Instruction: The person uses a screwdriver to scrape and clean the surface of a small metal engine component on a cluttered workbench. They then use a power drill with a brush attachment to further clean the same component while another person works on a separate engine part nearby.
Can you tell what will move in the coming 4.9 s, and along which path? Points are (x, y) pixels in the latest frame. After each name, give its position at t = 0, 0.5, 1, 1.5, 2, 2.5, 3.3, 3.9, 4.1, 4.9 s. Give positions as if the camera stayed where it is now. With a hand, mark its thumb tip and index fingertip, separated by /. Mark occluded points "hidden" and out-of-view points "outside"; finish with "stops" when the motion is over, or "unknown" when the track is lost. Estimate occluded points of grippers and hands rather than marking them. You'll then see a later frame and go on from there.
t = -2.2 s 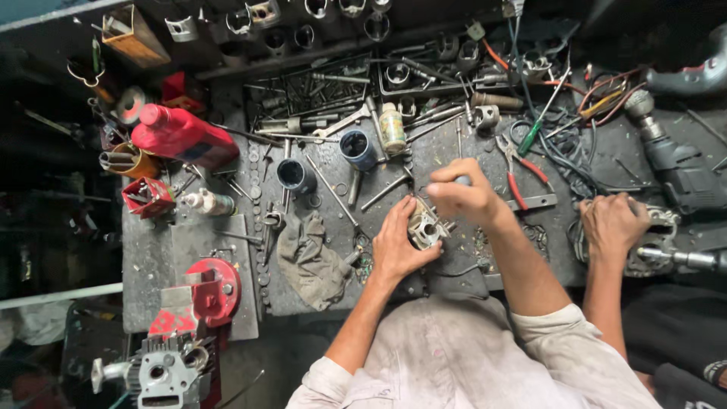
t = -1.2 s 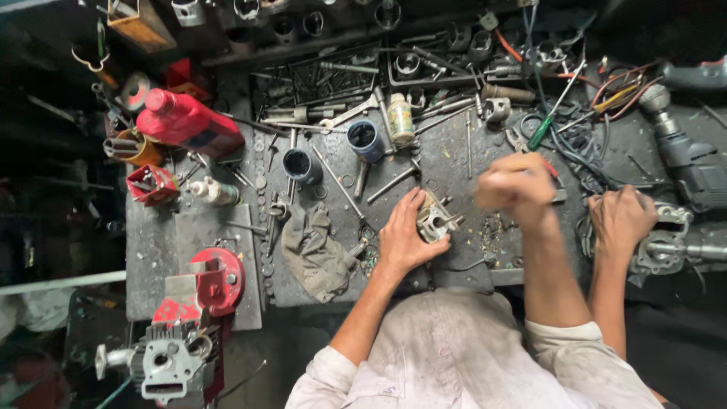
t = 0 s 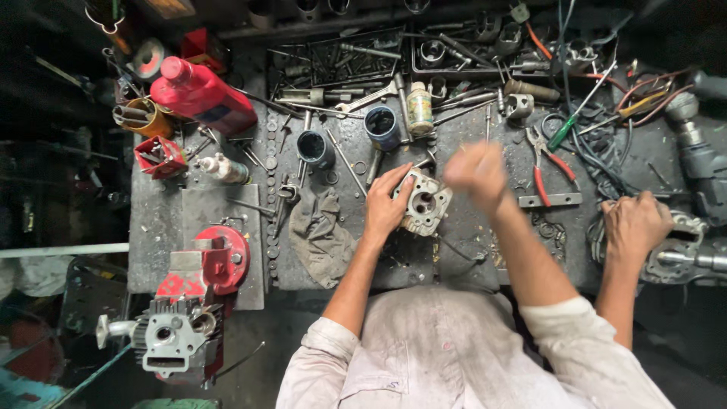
small metal cylinder head: (424, 203) (425, 207) (425, 208) (428, 201) (432, 209) (437, 221) (448, 217) (430, 234) (438, 234) (442, 220)
long flat screwdriver with dark green handle: (457, 180) (456, 183) (484, 191) (488, 183) (450, 174) (455, 205) (587, 206) (568, 255) (562, 274) (485, 226)
left hand: (411, 179)/(409, 165) (406, 183)/(401, 169) (398, 190)/(393, 171) (401, 202)/(385, 186) (418, 178)/(428, 169) (423, 187)/(430, 178) (458, 254)/(455, 189) (439, 274)/(414, 194) (441, 267)/(425, 192) (441, 249)/(428, 181)
right hand: (461, 161)/(478, 178) (471, 150)/(482, 167) (515, 178)/(507, 201) (526, 166)/(520, 187) (469, 146)/(451, 146) (468, 200)/(463, 211) (676, 209)/(622, 216) outside/(681, 289) outside/(659, 320) (611, 288)/(555, 276)

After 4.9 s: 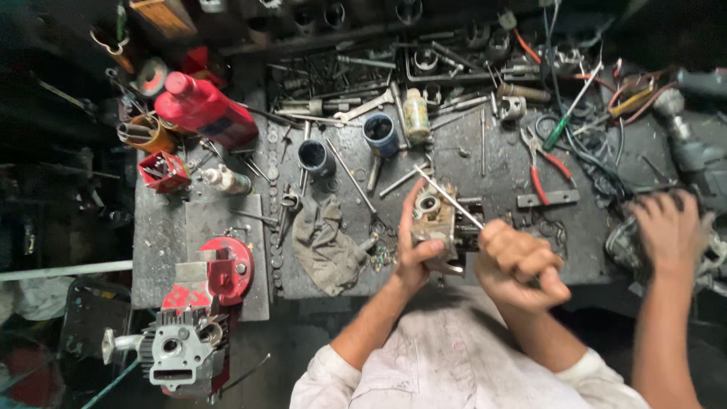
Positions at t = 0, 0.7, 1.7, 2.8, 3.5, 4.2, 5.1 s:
small metal cylinder head: (436, 222) (443, 236) (440, 233) (414, 233) (447, 197) (456, 183) (468, 186)
long flat screwdriver with dark green handle: (475, 222) (512, 238) (608, 224) (453, 156) stops
left hand: (436, 249)/(421, 185) (446, 267)/(431, 194) (447, 273)/(439, 203) (426, 260)/(387, 210) (429, 218)/(415, 199) (474, 196)/(465, 160) (471, 191)/(462, 162)
right hand: (600, 276)/(547, 268) (631, 262)/(580, 278) outside/(669, 263) (474, 194)/(472, 184) (543, 229)/(543, 213) (534, 243)/(528, 233) (653, 201)/(647, 212)

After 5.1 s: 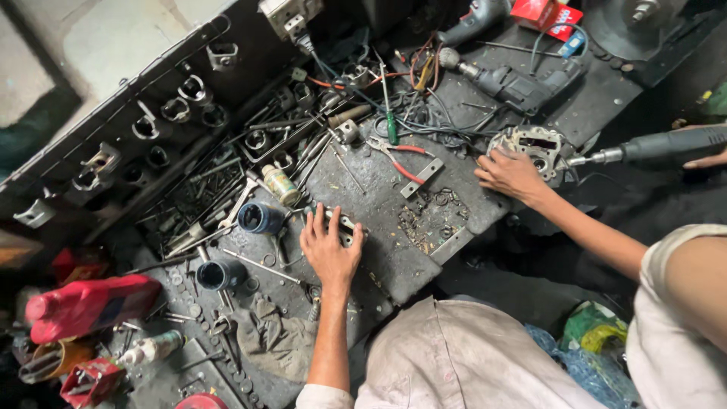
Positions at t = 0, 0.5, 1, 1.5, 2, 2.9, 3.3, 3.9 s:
small metal cylinder head: (344, 229) (340, 229) (337, 245) (314, 255) (314, 255) (314, 255) (314, 255) (329, 244)
gray power drill with round brush attachment: (517, 87) (517, 87) (517, 87) (508, 87) (422, 64) (304, 272) (438, 248) (374, 287)
left hand: (359, 226)/(336, 209) (359, 227)/(337, 209) (347, 242)/(332, 224) (323, 286)/(306, 270) (375, 241)/(346, 191) (355, 251)/(346, 216) (353, 276)/(300, 241) (366, 260)/(313, 237)
right hand: (497, 146)/(498, 158) (500, 154)/(500, 166) (502, 118)/(501, 115) (509, 107)/(515, 62) (452, 93)/(461, 24) (398, 265)/(390, 225) (506, 264)/(488, 213) (459, 295)/(423, 242)

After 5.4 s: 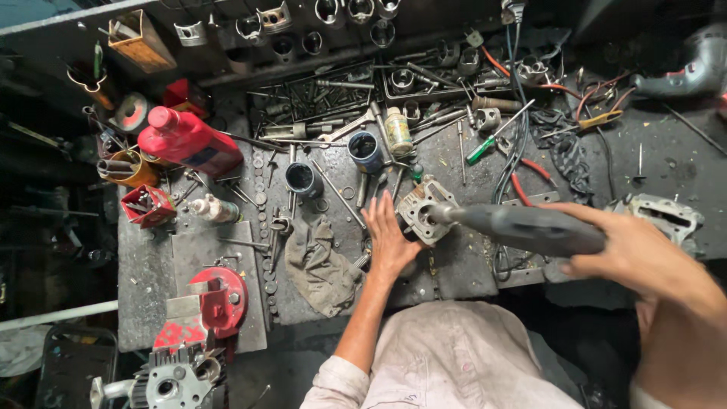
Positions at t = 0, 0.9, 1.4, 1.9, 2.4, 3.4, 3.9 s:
small metal cylinder head: (427, 211) (446, 195) (430, 191) (425, 191) (424, 193) (419, 193) (416, 201)
gray power drill with round brush attachment: (523, 227) (509, 264) (493, 237) (493, 222) (480, 234) (463, 240) (481, 215)
left hand: (436, 247)/(388, 196) (421, 191)/(426, 151) (399, 163)/(422, 157) (395, 161)/(423, 160) (400, 160)/(425, 168) (402, 155)/(423, 170) (412, 163)/(421, 171)
right hand: (564, 271)/(551, 213) (544, 321)/(532, 265) (529, 281)/(511, 231) (537, 265)/(514, 228) (527, 267)/(502, 217) (522, 275)/(488, 215) (529, 244)/(496, 211)

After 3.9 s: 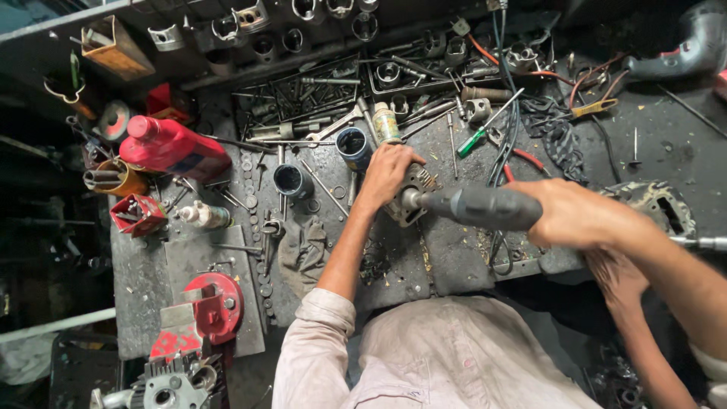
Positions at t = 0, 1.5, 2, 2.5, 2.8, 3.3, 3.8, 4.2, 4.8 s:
gray power drill with round brush attachment: (479, 207) (544, 238) (496, 231) (459, 249) (456, 249) (513, 248) (488, 246) (531, 246) (503, 260)
left hand: (409, 152)/(419, 160) (412, 154)/(415, 145) (411, 152)/(414, 144) (409, 154)/(414, 147) (409, 153)/(416, 147) (407, 152)/(412, 146) (412, 156)/(417, 151) (419, 164)/(425, 160) (418, 159)/(423, 156)
right hand: (529, 236)/(495, 202) (588, 292)/(574, 267) (537, 280)/(512, 215) (502, 298)/(485, 219) (502, 301)/(481, 219) (538, 305)/(531, 248) (521, 303)/(515, 235) (566, 292)/(564, 233) (534, 310)/(526, 247)

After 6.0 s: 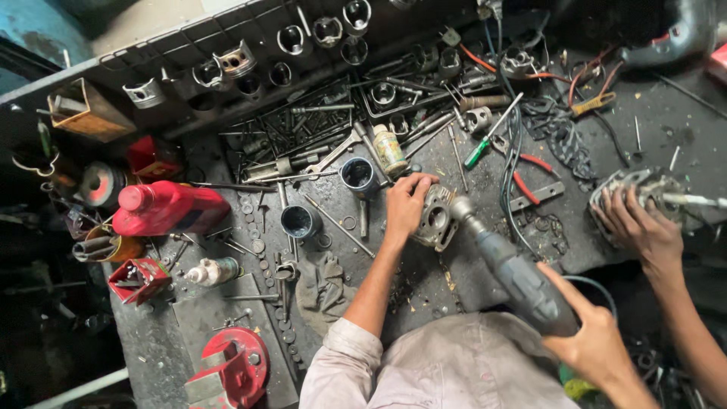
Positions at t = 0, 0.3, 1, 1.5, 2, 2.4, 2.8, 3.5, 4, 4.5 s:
gray power drill with round brush attachment: (520, 278) (543, 285) (539, 283) (500, 287) (495, 284) (496, 276) (496, 282) (504, 246) (517, 217) (539, 223)
right hand: (553, 341)/(550, 273) (569, 344)/(569, 282) (562, 346)/(566, 286) (528, 346)/(523, 275) (519, 338)/(515, 265) (527, 329)/(515, 256) (523, 334)/(513, 257) (580, 269)/(506, 213) (589, 225)/(512, 191) (595, 241)/(524, 197)

